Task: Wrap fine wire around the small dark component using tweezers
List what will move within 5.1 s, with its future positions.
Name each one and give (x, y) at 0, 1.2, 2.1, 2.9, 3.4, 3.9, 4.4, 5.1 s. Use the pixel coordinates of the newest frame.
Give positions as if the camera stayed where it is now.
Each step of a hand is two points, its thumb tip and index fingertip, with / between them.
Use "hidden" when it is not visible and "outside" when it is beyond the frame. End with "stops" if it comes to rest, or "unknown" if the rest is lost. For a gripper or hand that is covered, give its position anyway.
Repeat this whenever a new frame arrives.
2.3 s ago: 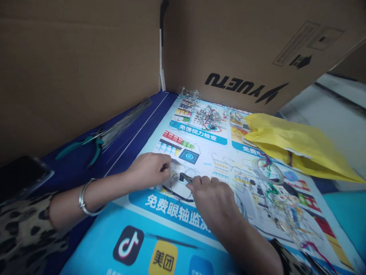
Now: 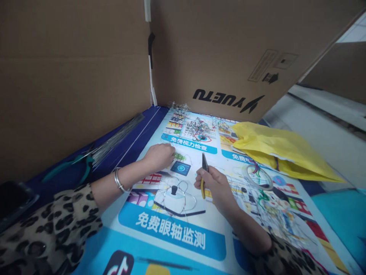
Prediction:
yellow-handled pliers: (204, 171) (204, 171) (204, 171) (204, 171) (203, 172) (202, 174) (199, 178) (200, 183)
short thin silver wire: hidden hidden hidden hidden hidden (193, 173) (192, 174) (179, 163)
left hand: (172, 155)/(170, 158) (172, 156)/(171, 158) (174, 155)/(171, 156) (171, 154)/(171, 154) (174, 150)/(174, 150) (187, 171)/(189, 171) (191, 173)/(191, 179) (178, 147)/(177, 152)
right hand: (201, 169)/(198, 174) (200, 170)/(197, 175) (200, 171)/(196, 175) (200, 171)/(197, 176) (198, 173)/(196, 178) (195, 176)/(195, 179) (194, 182)/(194, 184) (193, 182)/(194, 181)

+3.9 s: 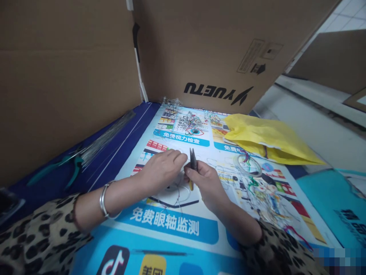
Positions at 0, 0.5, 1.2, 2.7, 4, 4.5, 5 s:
yellow-handled pliers: (193, 166) (191, 170) (192, 174) (193, 174) (192, 176) (190, 178) (191, 172)
short thin silver wire: (185, 166) (183, 167) (170, 156) (178, 159) (179, 158) (179, 159) (175, 159)
left hand: (178, 164)/(181, 164) (182, 166)/(183, 171) (168, 141)/(167, 146) (178, 156)/(176, 162) (177, 154)/(177, 162) (179, 156)/(178, 164) (173, 151)/(171, 158)
right hand: (187, 168)/(187, 171) (186, 174)/(186, 176) (185, 174)/(186, 173) (196, 171)/(193, 165) (185, 179)/(193, 182) (186, 181)/(195, 194) (190, 174)/(193, 166)

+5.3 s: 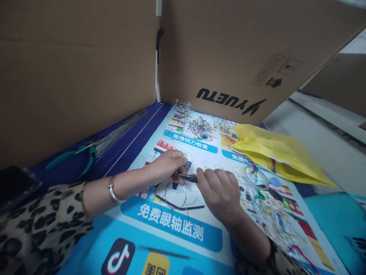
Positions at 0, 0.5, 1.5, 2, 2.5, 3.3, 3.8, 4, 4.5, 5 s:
yellow-handled pliers: (194, 179) (192, 180) (194, 179) (197, 184) (198, 182) (198, 166) (200, 167) (199, 169) (198, 172) (193, 178)
short thin silver wire: (187, 163) (188, 163) (189, 163) (187, 175) (187, 174) (185, 157) (187, 156) (187, 158) (176, 172) (175, 174)
left hand: (189, 160)/(187, 167) (188, 163)/(188, 170) (190, 162)/(187, 169) (186, 176)/(189, 176) (185, 173)/(186, 175) (184, 155)/(183, 163) (184, 157)/(183, 163) (184, 158)/(183, 163) (172, 173)/(160, 174) (169, 177)/(159, 178)
right hand: (201, 179)/(197, 171) (199, 178)/(196, 171) (199, 178)/(198, 177) (191, 185)/(197, 187) (191, 183)/(195, 186) (193, 168)/(199, 172) (194, 169)/(200, 173) (194, 170)/(199, 173) (191, 174)/(198, 175) (190, 179)/(194, 179)

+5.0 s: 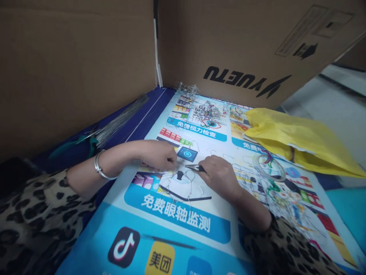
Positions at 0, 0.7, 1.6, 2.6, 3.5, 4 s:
left hand: (173, 168)/(163, 169) (170, 167)/(165, 172) (170, 167)/(164, 171) (173, 166)/(165, 167) (178, 172)/(178, 173) (180, 169)/(180, 165)

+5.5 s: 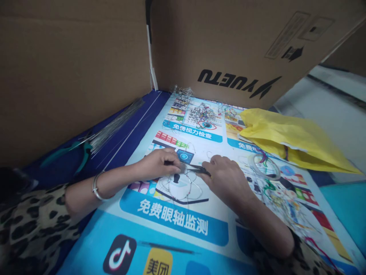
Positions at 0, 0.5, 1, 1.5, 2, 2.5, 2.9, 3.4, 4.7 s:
yellow-handled pliers: (202, 170) (203, 172) (194, 173) (192, 172) stops
left hand: (180, 170)/(180, 172) (178, 168)/(178, 172) (177, 168)/(178, 170) (177, 169)/(178, 171) (173, 170)/(175, 171) stops
right hand: (199, 174)/(205, 170) (200, 177)/(207, 174) (193, 179)/(202, 175) (191, 177)/(200, 174) stops

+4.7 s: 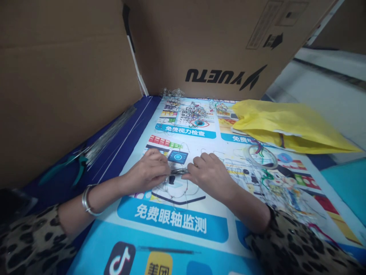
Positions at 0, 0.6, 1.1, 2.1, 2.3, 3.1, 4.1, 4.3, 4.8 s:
right hand: (185, 176)/(194, 172) (184, 177)/(193, 173) (184, 177)/(193, 175) (185, 178)/(194, 174) (185, 178)/(195, 175) (187, 178)/(195, 176) (193, 178)/(192, 181) (196, 178)/(193, 180) (196, 178)/(193, 181)

